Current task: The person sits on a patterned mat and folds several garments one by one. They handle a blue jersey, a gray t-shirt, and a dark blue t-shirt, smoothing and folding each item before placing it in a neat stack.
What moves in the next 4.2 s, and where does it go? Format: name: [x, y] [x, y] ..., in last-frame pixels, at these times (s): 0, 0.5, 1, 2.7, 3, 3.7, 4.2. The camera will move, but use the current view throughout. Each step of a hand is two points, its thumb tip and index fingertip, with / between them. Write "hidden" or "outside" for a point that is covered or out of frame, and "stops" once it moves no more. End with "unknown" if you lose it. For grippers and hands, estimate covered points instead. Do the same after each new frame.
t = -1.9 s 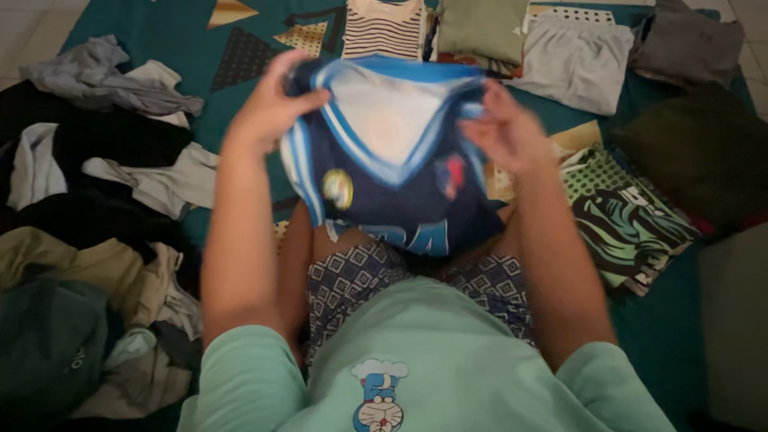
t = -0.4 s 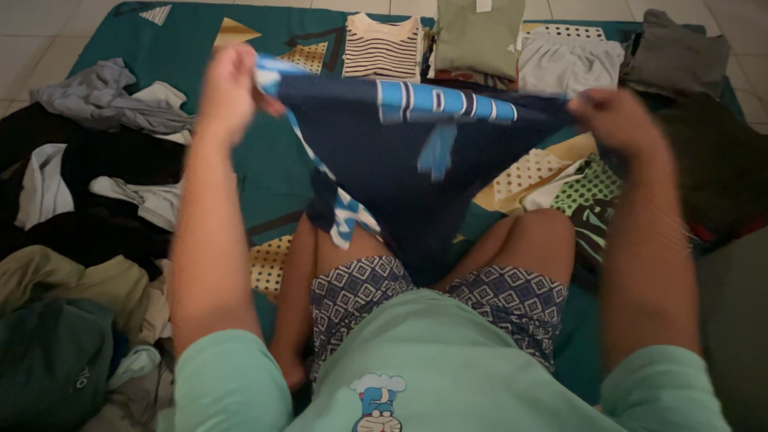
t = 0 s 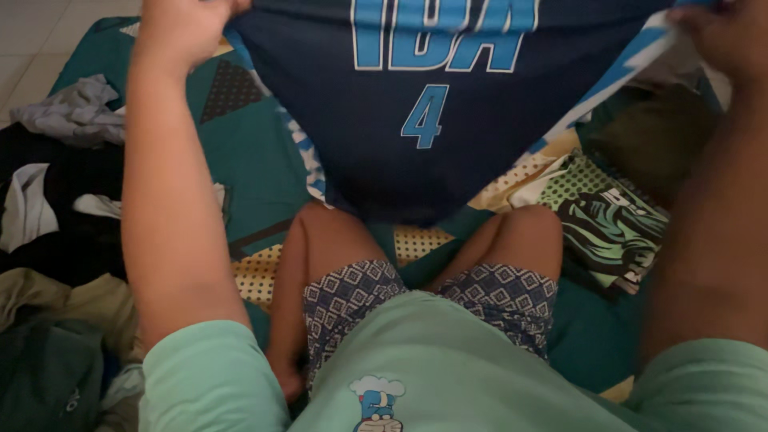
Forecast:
navy blue basketball jersey: [426, 102] [428, 161] [429, 253] [441, 71] [436, 59] [439, 63] [437, 183]
left hand: [230, 3]/[218, 3] [276, 95]/[262, 57] [298, 246]/[297, 237] outside outside outside [283, 121]/[295, 122]
right hand: [655, 32]/[675, 30] [633, 87]/[632, 56] [562, 246]/[571, 213] outside outside outside [611, 112]/[597, 119]

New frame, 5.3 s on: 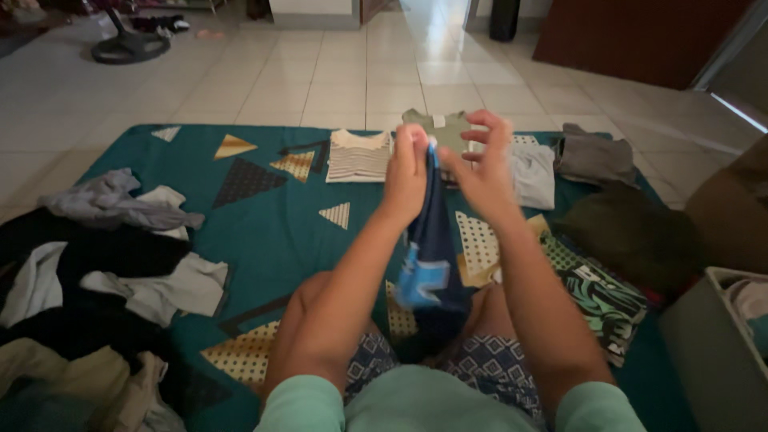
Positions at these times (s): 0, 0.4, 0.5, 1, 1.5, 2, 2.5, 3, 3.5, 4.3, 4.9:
navy blue basketball jersey: [432, 252] [402, 220] [405, 219] [409, 208] [443, 201] [430, 183] [429, 284] [430, 272] [427, 265] [426, 270] [557, 271]
left hand: [422, 137]/[421, 133] [414, 112]/[403, 98] [412, 111]/[398, 92] [349, 143]/[350, 128] [371, 166]/[361, 130] [366, 123]/[370, 109] [367, 318]/[379, 310] [390, 232]/[385, 219] [422, 242]/[418, 227] [401, 246]/[390, 251] [520, 229]/[503, 220]
right hand: [441, 154]/[464, 126] [402, 256]/[416, 218] [405, 255]/[422, 222] [508, 169]/[507, 162] [544, 147]/[547, 118] [527, 122]/[527, 114] [497, 322]/[485, 310] [477, 242]/[479, 234] [429, 245]/[434, 230] [454, 257]/[467, 260] [602, 262]/[612, 262]

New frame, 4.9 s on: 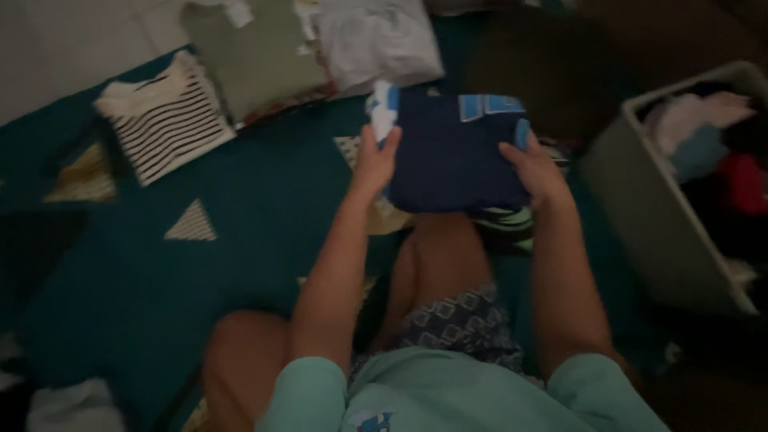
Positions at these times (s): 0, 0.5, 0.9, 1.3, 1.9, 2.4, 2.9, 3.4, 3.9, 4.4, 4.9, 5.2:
navy blue basketball jersey: [454, 150] [504, 171] [506, 174] [503, 167] [514, 163] [506, 172] [458, 259] stops
left hand: [396, 132]/[372, 123] [441, 176]/[418, 175] [447, 178]/[425, 173] [452, 173]/[435, 173] [489, 203]/[492, 156] [483, 203]/[472, 154] [312, 237]/[291, 206] outside outside outside outside outside
right hand: [501, 148]/[510, 132] [527, 202]/[555, 205] [522, 200]/[554, 199] [539, 164]/[555, 157] [499, 173]/[524, 150] [494, 179]/[524, 161] [316, 229]/[307, 190] outside outside outside outside outside

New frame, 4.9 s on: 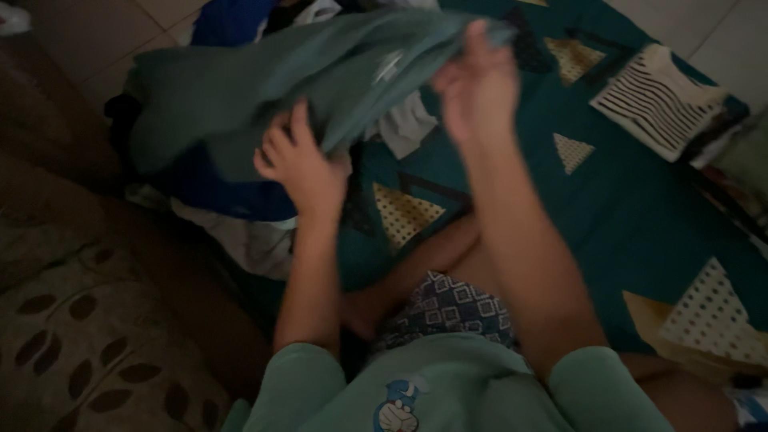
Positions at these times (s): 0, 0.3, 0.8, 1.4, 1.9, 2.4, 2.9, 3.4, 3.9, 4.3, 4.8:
gray-green t-shirt: [306, 90] [499, 106] outside [572, 219] [537, 210] [541, 212] [560, 218] [591, 248] [608, 244] [619, 237] [585, 239]
left hand: [342, 143]/[310, 108] [433, 107]/[433, 86] [679, 48]/[702, 11] [586, 60]/[591, 3] [512, 314]/[533, 284] [536, 283]/[538, 285] [593, 225]/[596, 215] [573, 208]/[590, 193] [590, 228]/[584, 214] [570, 161]/[570, 157] [559, 172]/[560, 170]
right hand: [477, 38]/[468, 48] [710, 70]/[703, 46] outside outside [538, 323]/[540, 308] [540, 325]/[543, 305] [597, 258]/[610, 254] [672, 199]/[666, 192] [705, 213]/[692, 198] [760, 240]/[739, 215] [764, 289]/[735, 255]

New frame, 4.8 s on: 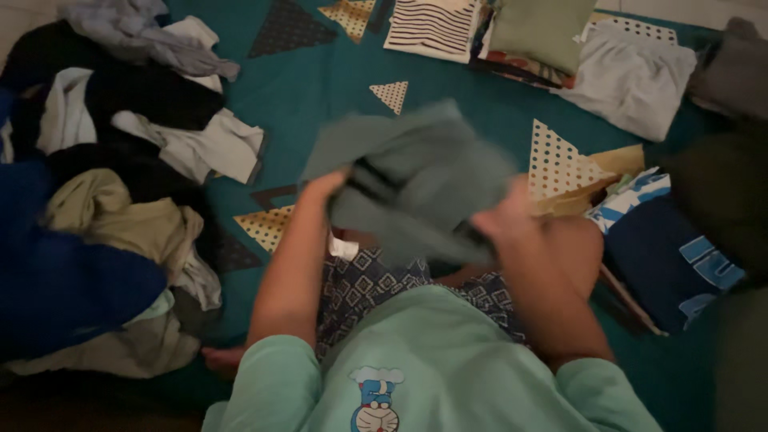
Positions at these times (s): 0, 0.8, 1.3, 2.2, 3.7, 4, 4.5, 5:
gray-green t-shirt: [414, 180] [456, 156] [458, 151] [442, 192] [426, 188] stops
left hand: [358, 139]/[362, 135] [370, 106]/[367, 94] [317, 132]/[317, 90] [330, 207]/[331, 165] [378, 142]/[373, 123] [348, 127]/[350, 115] [372, 162]/[360, 133] [337, 114]/[337, 108]
right hand: [516, 153]/[486, 139] [542, 129]/[511, 132] [625, 75]/[607, 75] [548, 213]/[554, 204] [511, 165]/[517, 157] [534, 147]/[551, 139] [495, 172]/[505, 147] [554, 149]/[555, 135]

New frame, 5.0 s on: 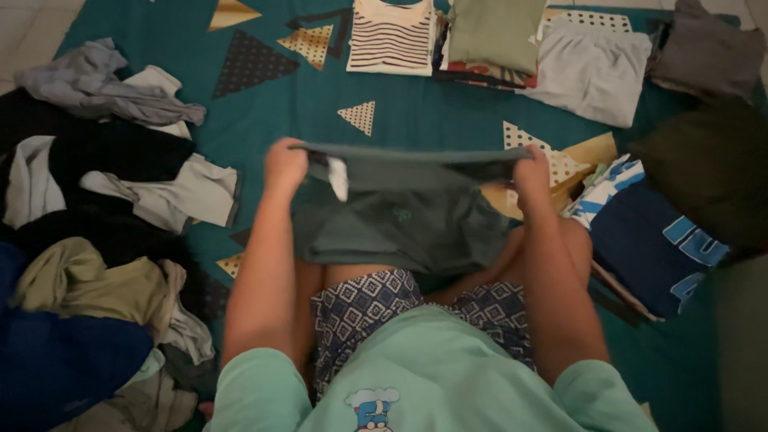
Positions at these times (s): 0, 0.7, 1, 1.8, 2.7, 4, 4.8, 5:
gray-green t-shirt: [402, 210] [403, 209] [410, 184] [461, 60] [502, 62] [518, 162] [474, 241] [480, 234]
left hand: [302, 149]/[301, 143] [323, 165]/[324, 156] [289, 116]/[293, 108] outside outside [524, 51]/outside [384, 169]/[357, 155] [384, 151]/[372, 150]
right hand: [521, 161]/[520, 147] [516, 153]/[516, 142] [565, 125]/[560, 120] outside outside [714, 209]/[727, 162] [570, 213]/[586, 196] [612, 188]/[607, 192]

